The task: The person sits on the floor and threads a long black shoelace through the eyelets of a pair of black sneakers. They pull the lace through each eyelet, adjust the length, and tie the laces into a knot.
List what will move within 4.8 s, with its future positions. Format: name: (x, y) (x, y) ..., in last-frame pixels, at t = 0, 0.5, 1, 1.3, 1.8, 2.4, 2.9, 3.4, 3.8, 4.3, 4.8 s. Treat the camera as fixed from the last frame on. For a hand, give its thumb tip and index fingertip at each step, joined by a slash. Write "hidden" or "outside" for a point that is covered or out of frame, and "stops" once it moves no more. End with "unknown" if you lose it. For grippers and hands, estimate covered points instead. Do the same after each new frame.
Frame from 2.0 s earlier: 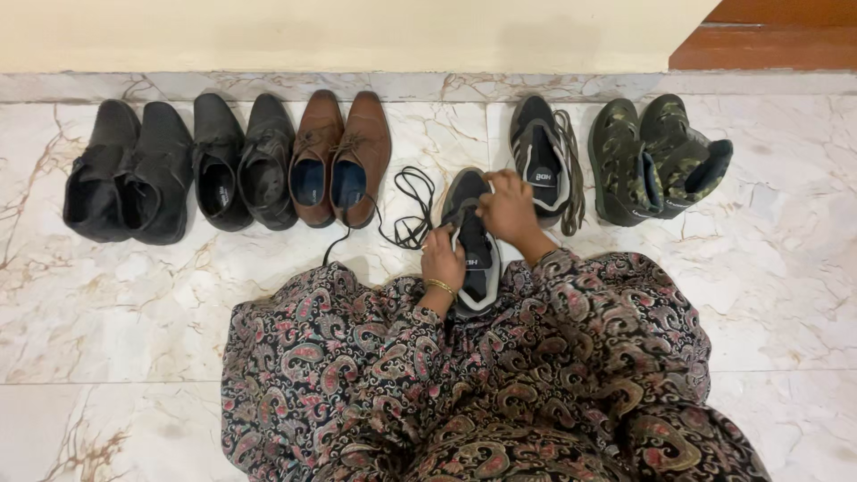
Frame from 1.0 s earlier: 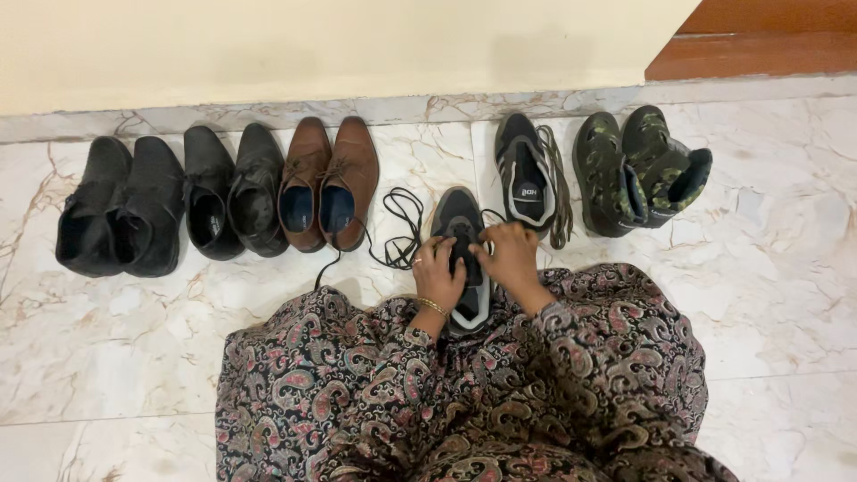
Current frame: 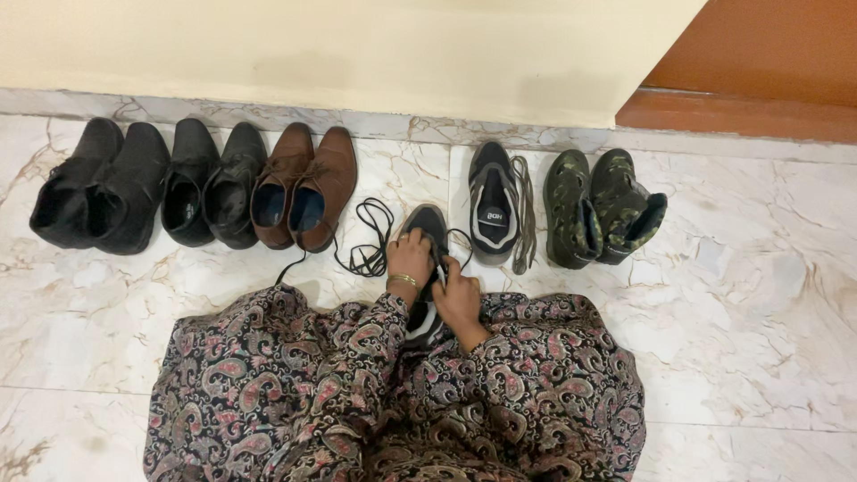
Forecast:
black sneaker with grey stripes: (426, 274) (421, 274) (412, 277) (414, 278) (412, 279) (418, 272) (414, 272) (419, 275) (417, 279) (400, 284) (411, 285)
black shoelace: (447, 244) (442, 250) (431, 260) (430, 260) (412, 271) (388, 264) (388, 258) (367, 268) (361, 268) (325, 259) (357, 264)
left hand: (428, 257)/(427, 244) (422, 299)/(422, 282) (429, 298)/(424, 284) (428, 299)/(426, 296) (403, 322)/(411, 299) (421, 314)/(418, 311) (420, 307)/(419, 301) (371, 272)/(378, 277) (388, 296)/(386, 294) (264, 241)/(274, 247) (416, 266)/(411, 265)
right hand: (439, 281)/(446, 256) (440, 274)/(449, 258) (438, 277)/(443, 260) (441, 275)/(446, 261) (445, 275)/(449, 259) (444, 274)/(448, 260) (439, 274)/(445, 250) (446, 283)/(440, 256) (444, 285)/(439, 258) (424, 291)/(413, 263) (427, 292)/(420, 264)

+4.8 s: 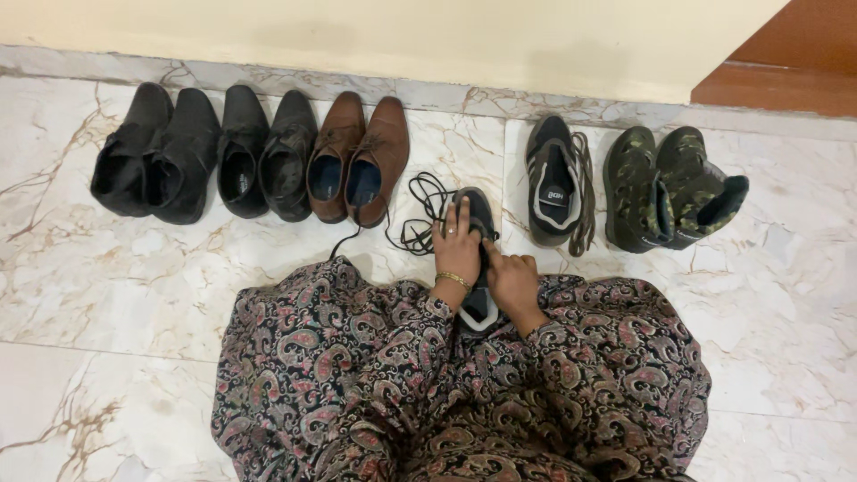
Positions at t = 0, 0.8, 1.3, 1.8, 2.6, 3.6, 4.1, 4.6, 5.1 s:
black shoelace: (418, 236) (429, 226) (397, 222) (444, 221) (442, 221) (441, 225) stops
left hand: (480, 240)/(473, 238) (432, 218)/(421, 226) (460, 251)/(408, 207) (464, 269)/(431, 217) (455, 271)/(440, 221) (456, 275)/(453, 229) stops
right hand: (492, 266)/(487, 238) (492, 265)/(486, 237) (489, 262)/(492, 236) (470, 225)/(468, 220) (468, 237)/(466, 227) (473, 231)/(475, 226) (467, 238)/(473, 230) (484, 208)/(478, 218) (465, 224)/(470, 232)

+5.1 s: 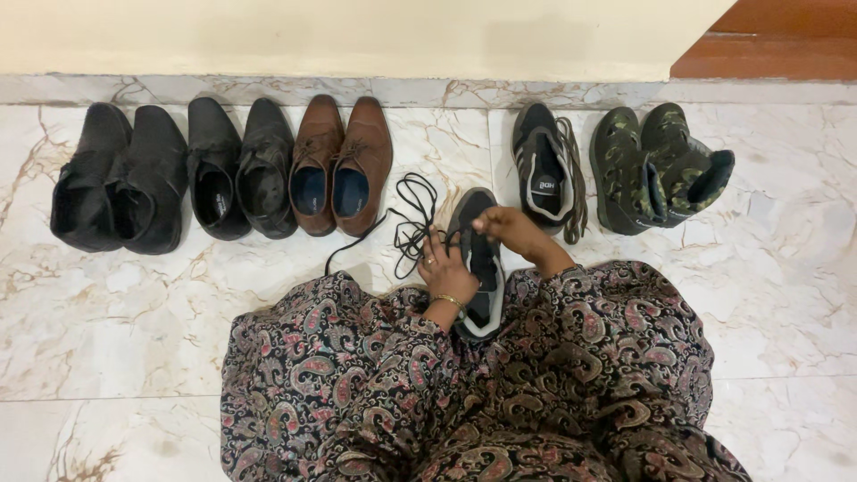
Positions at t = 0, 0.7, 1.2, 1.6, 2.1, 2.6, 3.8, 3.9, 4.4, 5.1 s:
black shoelace: (453, 232) (458, 231) (457, 231) (498, 230) (500, 222) (469, 231) (485, 216) (493, 217) (505, 230) (509, 230)
left hand: (472, 273)/(454, 231) (471, 273)/(452, 231) (471, 273)/(453, 231) (476, 272)/(452, 228) (473, 271)/(450, 227) (474, 260)/(452, 213) (467, 247)/(460, 238) (466, 247)/(460, 239) (466, 236)/(454, 235) (465, 227)/(462, 220)
right hand: (475, 224)/(479, 231) (518, 193)/(519, 208) (483, 235)/(482, 228) (529, 187)/(533, 183) (541, 198)/(547, 187) (489, 223)/(485, 217) (502, 201)/(498, 202) (528, 191)/(522, 193) (517, 214)/(518, 212) (501, 259)/(496, 234)

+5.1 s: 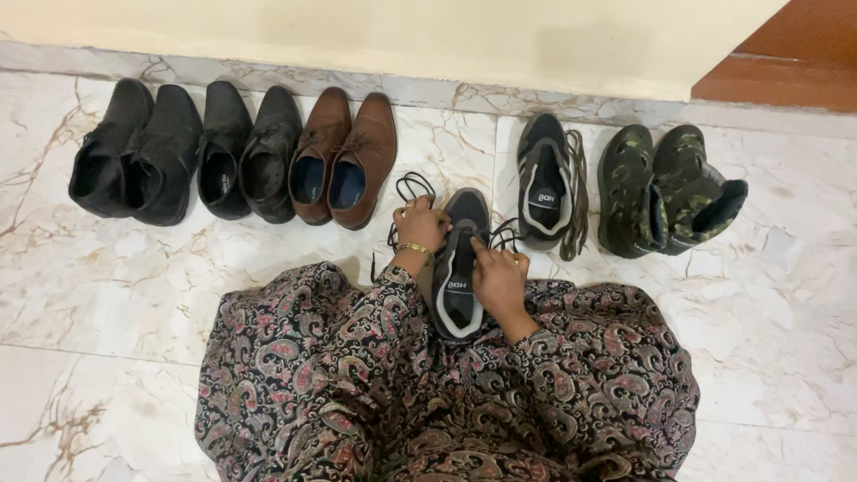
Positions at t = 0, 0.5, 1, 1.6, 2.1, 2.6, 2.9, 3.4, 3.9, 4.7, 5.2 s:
black sneaker with grey stripes: (461, 265) (459, 267) (459, 267) (461, 268) (465, 265) (466, 264) (464, 263) (462, 264) (464, 267) (467, 241) (495, 174)
black shoelace: (490, 236) (486, 236) (438, 241) (386, 243) (375, 227) (372, 236) (370, 230) (369, 231) (372, 237) (366, 235) (366, 230)
left hand: (448, 229)/(447, 222) (431, 231)/(426, 223) (398, 240)/(389, 228) (439, 238)/(437, 235) (318, 203)/(308, 205) (453, 226)/(453, 218) (422, 208)/(415, 206) (436, 217)/(434, 195) (444, 225)/(436, 223) (326, 195)/(321, 201) (354, 196)/(351, 200)
right hand: (477, 264)/(475, 239) (480, 269)/(473, 243) (478, 267)/(471, 243) (468, 241)/(478, 239) (481, 238)/(490, 240) (478, 237)/(486, 239) (478, 235)/(485, 237) (472, 236)/(480, 236) (474, 238)/(481, 237) (483, 216)/(489, 218) (513, 142)/(515, 147)

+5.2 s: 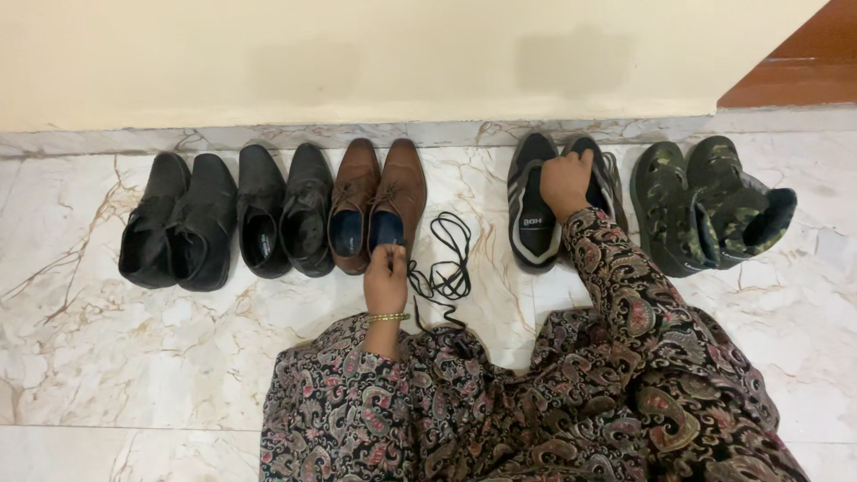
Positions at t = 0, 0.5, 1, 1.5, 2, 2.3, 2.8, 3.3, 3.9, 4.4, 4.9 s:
black shoelace: (416, 283) (422, 275) (442, 293) (432, 327) (466, 323) (492, 312) (494, 315) (542, 352) (572, 234) (637, 269) (643, 286)
left hand: (402, 249)/(398, 253) (433, 251)/(432, 253) (428, 286)/(424, 284) (512, 343)/(506, 334) (471, 318)/(464, 315) (400, 315)/(387, 311) (489, 305)/(482, 303) (563, 351)/(555, 337) (450, 293)/(447, 305) (413, 288)/(412, 291) (428, 306)/(426, 304)
right hand: (553, 172)/(555, 177) (542, 191)/(539, 175) (522, 277)/(516, 284) (513, 343)/(507, 336) (571, 300)/(560, 298) (645, 293)/(664, 265) (565, 314)/(560, 303) (569, 345)/(558, 328) outside outside outside

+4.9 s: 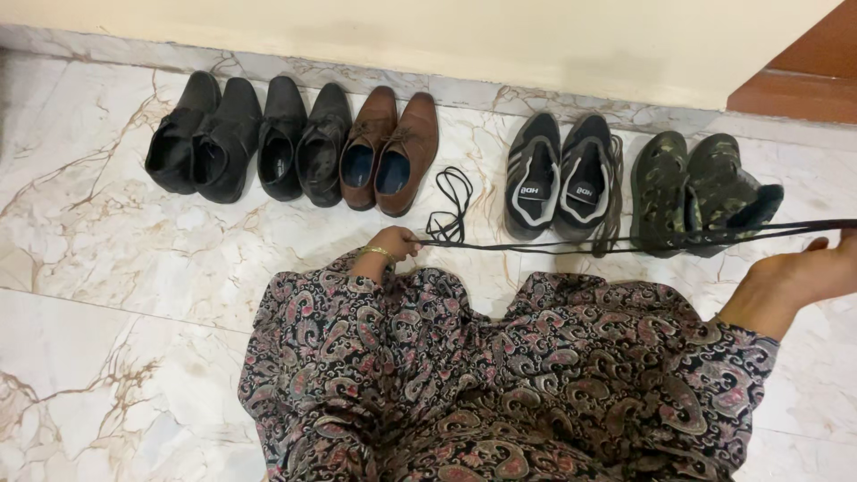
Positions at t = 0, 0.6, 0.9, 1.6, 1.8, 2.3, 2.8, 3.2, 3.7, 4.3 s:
black shoelace: (616, 245) (589, 244) (576, 218) (570, 248) (552, 246) (519, 243) (510, 245) (511, 248) (535, 261) (571, 270)
black shoelace: (450, 208) (450, 208) (450, 208) (450, 208) (450, 208) (450, 208) (455, 205) (457, 209) (467, 212) (491, 218)
left hand: (419, 247)/(417, 247) (430, 213)/(429, 215) (358, 182)/(367, 192) (426, 239)/(425, 237) (432, 219)/(428, 218) (445, 231)/(437, 230) (445, 218)/(437, 219) (449, 217)/(444, 216) (522, 204)/(518, 199) (578, 223)/(574, 202)
right hand: outside (771, 202)/(766, 205) (795, 220)/(779, 220) (791, 196)/(781, 192) (742, 188)/(736, 186) (628, 194)/(623, 193) (560, 211)/(557, 206) (554, 216)/(551, 214) (570, 212)/(568, 208) (584, 233)/(581, 227)

